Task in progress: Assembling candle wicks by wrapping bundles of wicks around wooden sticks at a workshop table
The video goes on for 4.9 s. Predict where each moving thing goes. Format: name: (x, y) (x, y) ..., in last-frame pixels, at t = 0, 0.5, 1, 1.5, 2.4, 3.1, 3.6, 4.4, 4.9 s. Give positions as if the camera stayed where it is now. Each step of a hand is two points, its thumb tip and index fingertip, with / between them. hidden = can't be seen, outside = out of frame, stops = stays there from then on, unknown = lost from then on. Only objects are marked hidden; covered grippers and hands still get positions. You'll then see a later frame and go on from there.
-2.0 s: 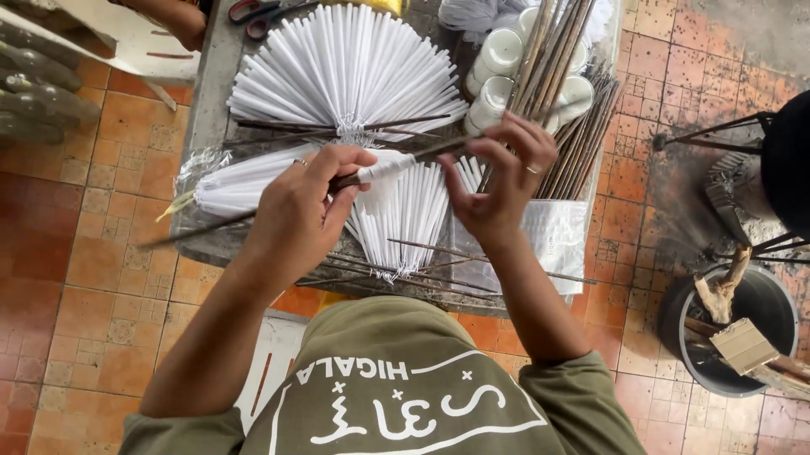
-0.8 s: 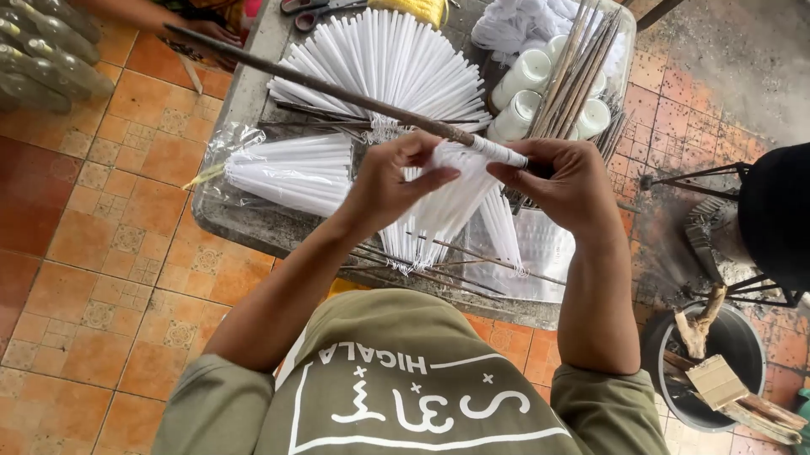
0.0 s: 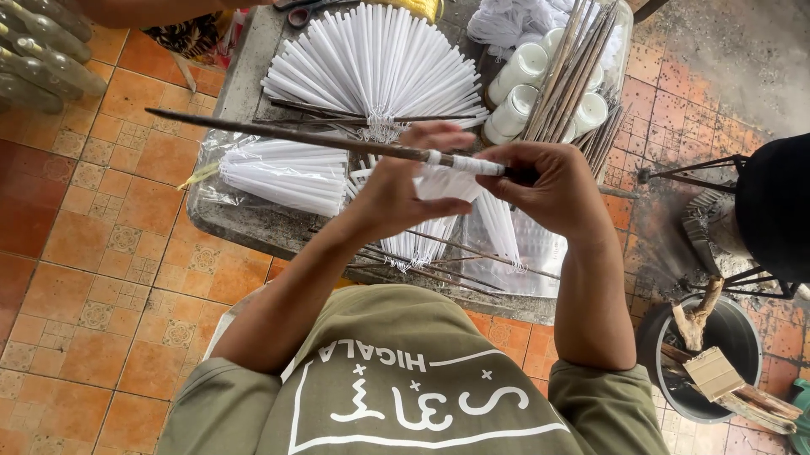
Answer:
wooden stick with large bundle of white candles: (458, 164) (436, 171) (428, 197) (410, 196) (296, 109) (328, 110) (350, 138) (515, 148) (486, 152)
wooden stick with small bundle of white candles: (509, 257) (509, 257) (509, 257) (512, 259) (539, 208) (558, 187) (479, 257) (469, 269) (469, 269)
left hand: (473, 211)/(472, 142) (455, 181)/(460, 162) (420, 208)/(423, 173) (393, 214)/(396, 188) (274, 114)/(274, 100) (298, 136)/(296, 114) (323, 163)/(333, 135) (434, 173)/(430, 166) (443, 171)/(440, 166)
right hand: (475, 184)/(474, 159) (470, 193)/(471, 157) (464, 213)/(465, 180) (526, 273)/(531, 258) (560, 228)/(559, 218) (572, 206)/(579, 201) (493, 275)/(494, 265) (559, 182)/(561, 168) (504, 181)/(496, 158)

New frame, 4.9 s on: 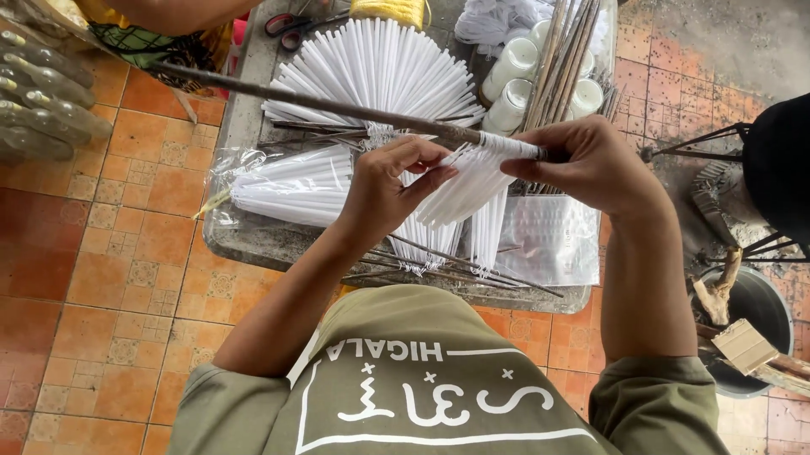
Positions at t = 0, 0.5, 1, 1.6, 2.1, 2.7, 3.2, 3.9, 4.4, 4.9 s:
wooden stick with large bundle of white candles: (491, 148) (483, 158) (479, 164) (470, 179) (467, 175) (465, 176) stops
left hand: (452, 171)/(449, 165) (448, 175)/(442, 163) (456, 191)/(458, 156) (457, 194)/(465, 177) (433, 191)/(431, 175) (443, 194)/(428, 190) (450, 191)/(441, 183) (451, 187)/(449, 176) (452, 191)/(456, 175) (444, 185)/(442, 179)
right hand: (511, 173)/(501, 153) (502, 179)/(500, 168) (509, 185)/(505, 176) (505, 194)/(503, 183) (505, 191)/(501, 182) (502, 191)/(499, 180) (502, 190)/(500, 179) (499, 191)/(498, 180) stops

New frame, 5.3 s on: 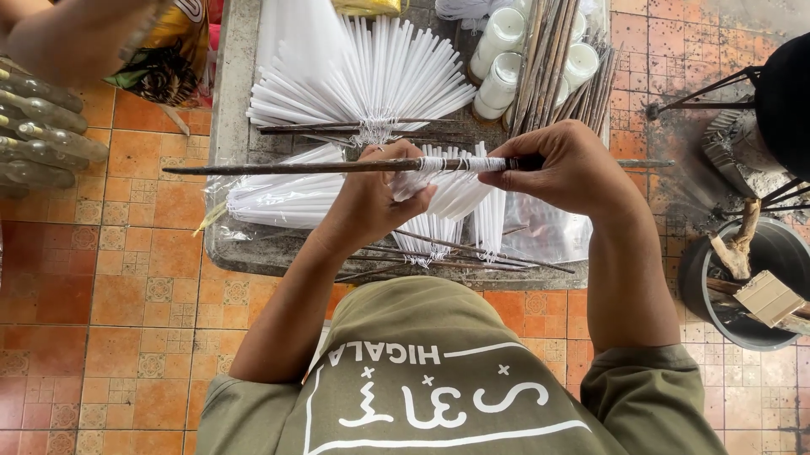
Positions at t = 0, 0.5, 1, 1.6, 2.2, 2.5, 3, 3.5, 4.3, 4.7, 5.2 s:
wooden stick with large bundle of white candles: (451, 167) (452, 165) (448, 167) (445, 166) (445, 166) (444, 161) (441, 164) (438, 164) (434, 163) (433, 153) (431, 152)
left hand: (424, 191)/(421, 173) (428, 183)/(428, 172) (441, 183)/(436, 170) (444, 184)/(441, 171) (442, 182)/(435, 173) (432, 184)/(431, 164) (439, 180)/(435, 164) (452, 179)/(439, 163) (441, 174)/(440, 165) (422, 175)/(427, 153) (442, 171)/(430, 157)
right hand: (490, 180)/(488, 168) (489, 178)/(486, 168) (489, 178)/(484, 167) (488, 177)/(483, 166) (486, 178)/(482, 166) (485, 177)/(486, 161) (482, 175)/(480, 164) (478, 175)/(478, 164) (475, 175)/(472, 163) (476, 171)/(476, 157) (474, 170)/(474, 155)

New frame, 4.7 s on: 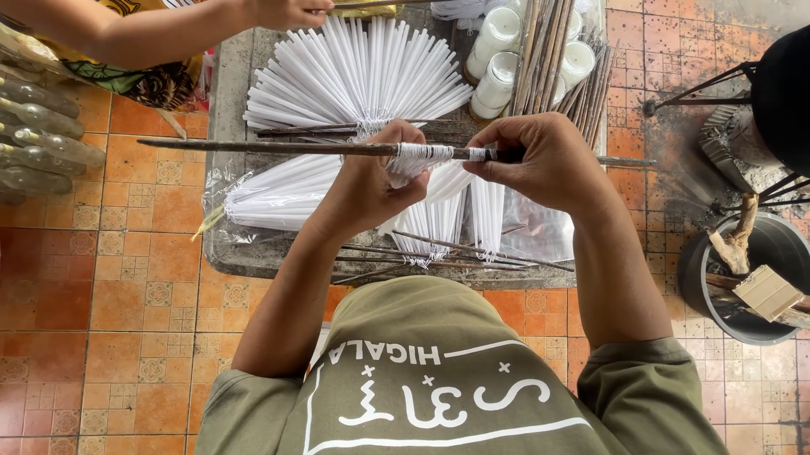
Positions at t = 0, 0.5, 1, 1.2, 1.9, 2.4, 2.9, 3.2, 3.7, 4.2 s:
left hand: (419, 176)/(423, 154) (439, 172)/(427, 159) (446, 170)/(442, 168) (439, 170)/(437, 162) (436, 171)/(435, 161) (438, 174)/(433, 166) (442, 171)/(440, 163) (430, 173)/(433, 162) (442, 163)/(438, 152) (427, 157)/(432, 146)
right hand: (473, 172)/(473, 158) (471, 171)/(471, 155) (471, 174)/(469, 157) (474, 170)/(472, 153) (465, 174)/(466, 159) (472, 173)/(467, 154) (471, 174)/(466, 161) (470, 170)/(469, 155) (464, 167)/(463, 149) (483, 153)/(475, 140)

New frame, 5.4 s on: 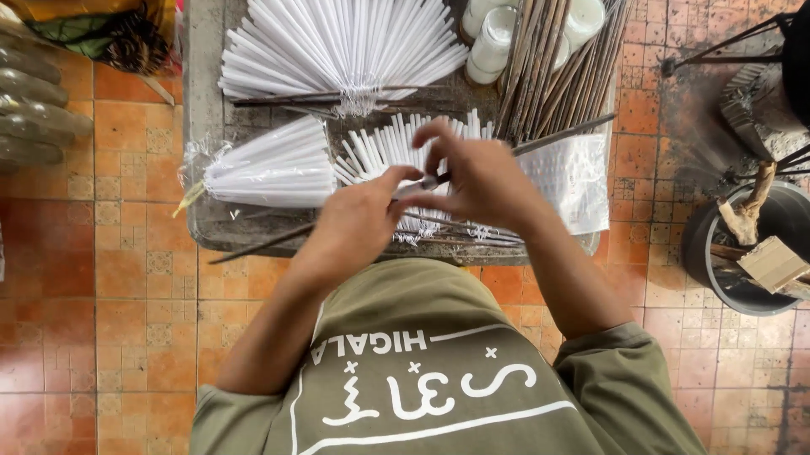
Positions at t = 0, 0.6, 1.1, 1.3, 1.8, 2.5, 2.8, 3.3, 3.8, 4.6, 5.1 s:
wooden stick with large bundle of white candles: (415, 190) (421, 187) (249, 104) (142, 131) (281, 158) (382, 106) (373, 118) (382, 129) (383, 113) (400, 131) (396, 128)
wooden stick with small bundle of white candles: (477, 230) (478, 229) (511, 173) (519, 148) (516, 123) (438, 128) (438, 126) (438, 114) (413, 138) (416, 154) (427, 143)
left hand: (412, 201)/(417, 173) (416, 205)/(420, 178) (228, 138)/(189, 94) (77, 158)/(120, 191) (283, 168)/(303, 152) (417, 144)/(413, 138) (409, 166)/(401, 155) (401, 166)/(405, 151) (427, 165)/(414, 156) (427, 169)/(425, 159) (423, 176)/(415, 171)
right hand: (408, 209)/(414, 150) (500, 240)/(501, 233) (540, 175)/(546, 168) (554, 164)/(554, 148) (544, 141)/(548, 117) (463, 146)/(454, 131) (463, 161)/(459, 129) (469, 141)/(470, 125) (439, 165)/(440, 149) (441, 180)/(430, 159) (455, 166)/(447, 149)

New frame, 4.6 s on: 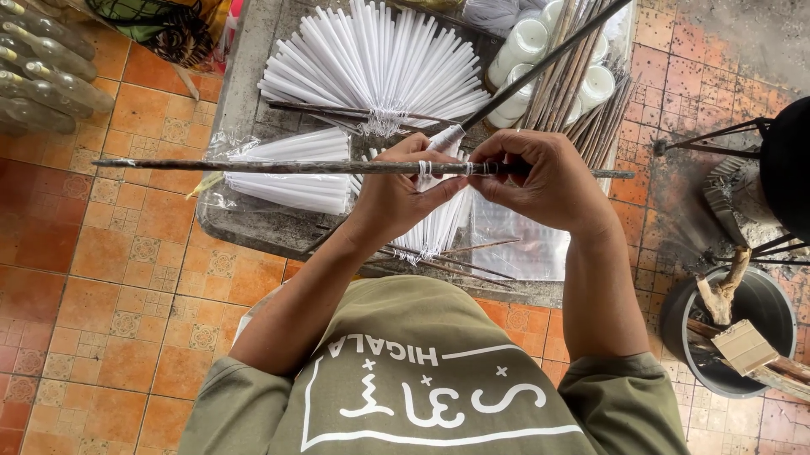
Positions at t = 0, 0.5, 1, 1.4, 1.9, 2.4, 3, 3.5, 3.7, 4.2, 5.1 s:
wooden stick with large bundle of white candles: (443, 139) (440, 136) (439, 136) (444, 141) (430, 135) (432, 134) (420, 123) (416, 125) (419, 126) (400, 134) (338, 209)
wooden stick with small bundle of white candles: (443, 169) (456, 162) (447, 162) (446, 165) (462, 164) (450, 163) (462, 162) (459, 145) (460, 146) (440, 166) (509, 144)
left hand: (460, 176)/(460, 167) (457, 181)/(449, 177) (459, 186)/(454, 181) (457, 176)/(455, 161) (448, 170)/(437, 176) (454, 176)/(445, 172) (437, 169)/(431, 159) (434, 171)/(436, 166) (434, 174)/(435, 167) (419, 175)/(416, 171) (338, 204)/(341, 202)
right hand: (472, 187)/(466, 167) (485, 178)/(480, 162) (473, 180)/(470, 168) (466, 191)/(464, 169) (492, 182)/(488, 170) (475, 181)/(475, 171) (493, 183)/(489, 167) (501, 169)/(501, 155) (499, 169)/(499, 155) (458, 168)/(471, 167) (566, 107)/(567, 134)

